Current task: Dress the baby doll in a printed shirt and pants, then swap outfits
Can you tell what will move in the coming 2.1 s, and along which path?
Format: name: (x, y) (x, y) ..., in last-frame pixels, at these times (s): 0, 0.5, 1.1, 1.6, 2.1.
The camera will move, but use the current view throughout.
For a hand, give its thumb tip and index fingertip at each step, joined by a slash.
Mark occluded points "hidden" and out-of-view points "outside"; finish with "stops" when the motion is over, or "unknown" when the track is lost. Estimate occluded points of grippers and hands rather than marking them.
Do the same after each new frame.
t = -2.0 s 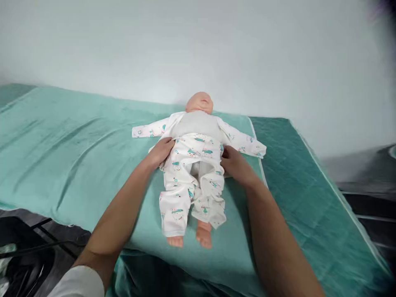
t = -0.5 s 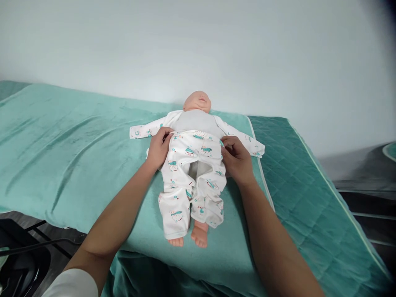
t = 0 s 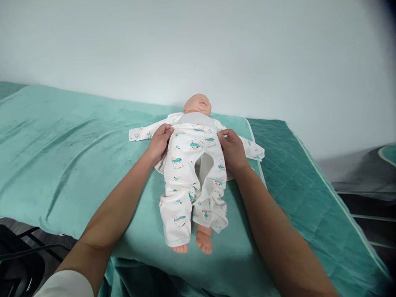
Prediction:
left hand: (175, 129)/(174, 132) (185, 133)/(180, 132) (183, 118)/(176, 119) (179, 124)/(180, 119) (173, 132)/(180, 127)
right hand: (217, 134)/(220, 138) (213, 136)/(215, 139) (207, 119)/(213, 123) (212, 130)/(212, 127) (218, 141)/(219, 146)

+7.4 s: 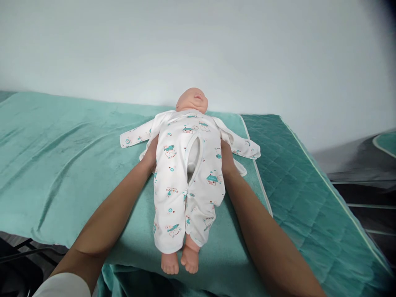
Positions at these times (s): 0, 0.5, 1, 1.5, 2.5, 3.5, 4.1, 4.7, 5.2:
right hand: (206, 142)/(201, 143) (206, 138)/(201, 139) (209, 140)/(204, 136) (219, 136)/(214, 133) (196, 124)/(201, 129) (201, 121)/(195, 120) (208, 141)/(205, 128) (216, 169)/(214, 157) (195, 237)/(198, 231)

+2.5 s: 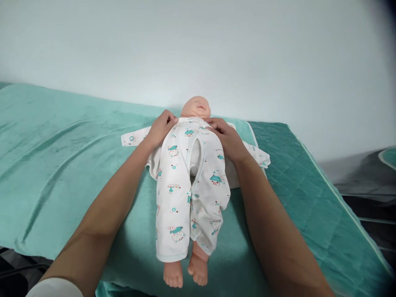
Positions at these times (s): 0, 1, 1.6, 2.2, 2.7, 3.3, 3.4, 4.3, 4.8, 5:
white printed baby pants: (191, 181) (192, 181) (191, 179) (191, 182) (191, 182) (193, 186) (194, 189) (192, 211) (191, 217) (191, 217)
left hand: (177, 120)/(173, 122) (177, 124)/(187, 121) (168, 139)/(174, 128) (157, 170)/(166, 163) (174, 239)/(181, 232) (205, 261)/(203, 256) (212, 269)/(208, 259) outside (168, 293)/(176, 291) (152, 267)/(165, 256)
right hand: (206, 129)/(210, 135) (211, 127)/(204, 125) (217, 148)/(215, 134) (226, 180)/(225, 167) (204, 259)/(207, 252) (230, 290)/(226, 289) outside/(229, 295) outside outside outside/(183, 293)

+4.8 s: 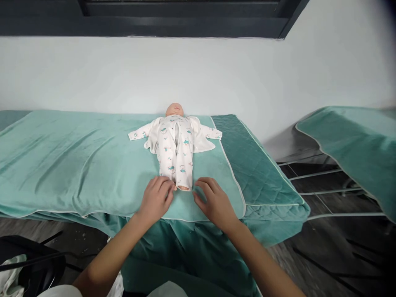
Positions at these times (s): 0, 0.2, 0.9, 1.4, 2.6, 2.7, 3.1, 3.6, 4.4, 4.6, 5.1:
white printed baby shirt: (176, 132) (176, 132) (176, 132) (176, 132) (176, 132) (176, 132) (177, 133) (176, 134) (176, 140) (176, 141) (174, 138)
left hand: (171, 188)/(175, 186) (162, 188)/(168, 179) (163, 178)/(165, 179) (154, 182)/(156, 183) (162, 159)/(168, 154) (162, 159)/(168, 155) (165, 153)/(169, 148) (159, 152)/(159, 154) (149, 151)/(146, 147) (145, 148)/(143, 147) (144, 149)/(143, 152)
right hand: (195, 192)/(193, 186) (183, 188)/(177, 182) (172, 183)/(170, 181) (173, 184)/(172, 185) (193, 161)/(191, 163) (193, 156)/(190, 155) (187, 156)/(185, 152) (185, 160)/(185, 159) (207, 147)/(207, 143) (205, 145)/(210, 146) (183, 151)/(185, 151)

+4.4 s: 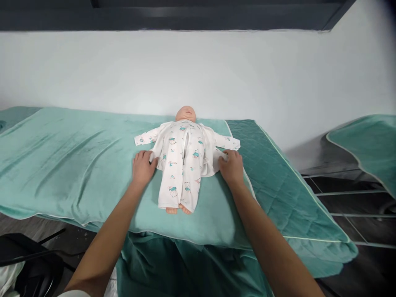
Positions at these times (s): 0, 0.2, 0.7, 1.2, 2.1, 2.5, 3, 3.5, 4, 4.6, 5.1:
white printed baby shirt: (186, 146) (185, 146) (183, 143) (184, 138) (189, 135) stops
left hand: (156, 158)/(152, 153) (151, 154)/(148, 153) (150, 155)/(149, 158) (175, 150)/(176, 153) (184, 119)/(186, 119) (184, 116)/(184, 118) (187, 116)/(187, 120) (190, 117)/(188, 119) (188, 121)/(190, 119) (184, 122)/(190, 122) (184, 123)/(189, 122)
right hand: (222, 158)/(221, 153) (219, 154)/(224, 155) (195, 163)/(197, 163) (201, 127)/(201, 131) (194, 123)/(195, 126) (192, 118)/(192, 122) (189, 118)/(188, 119) (185, 124)/(187, 123) (185, 126)/(187, 121) (192, 122)/(188, 125) (192, 123)/(186, 126)

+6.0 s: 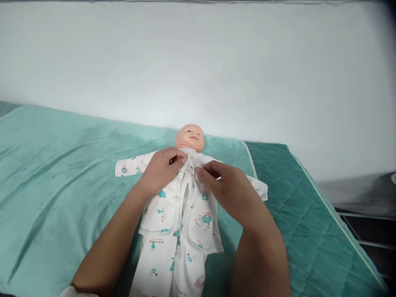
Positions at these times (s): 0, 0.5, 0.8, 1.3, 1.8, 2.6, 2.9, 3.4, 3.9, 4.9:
left hand: (184, 158)/(188, 162) (183, 178)/(179, 182) (185, 175)/(179, 178) (191, 175)/(187, 179) (190, 176)/(186, 176) (181, 179)/(183, 174) (184, 178)/(184, 174) (188, 180)/(184, 178) (187, 181)/(188, 177) (188, 177)/(185, 178)
right hand: (197, 168)/(205, 183) (196, 181)/(202, 191) (196, 177)/(200, 188) (191, 173)/(194, 182) (193, 171)/(194, 179) (191, 170)/(194, 179) (189, 174)/(192, 178) (191, 177)/(191, 179) (193, 175)/(192, 177) (198, 171)/(196, 172)

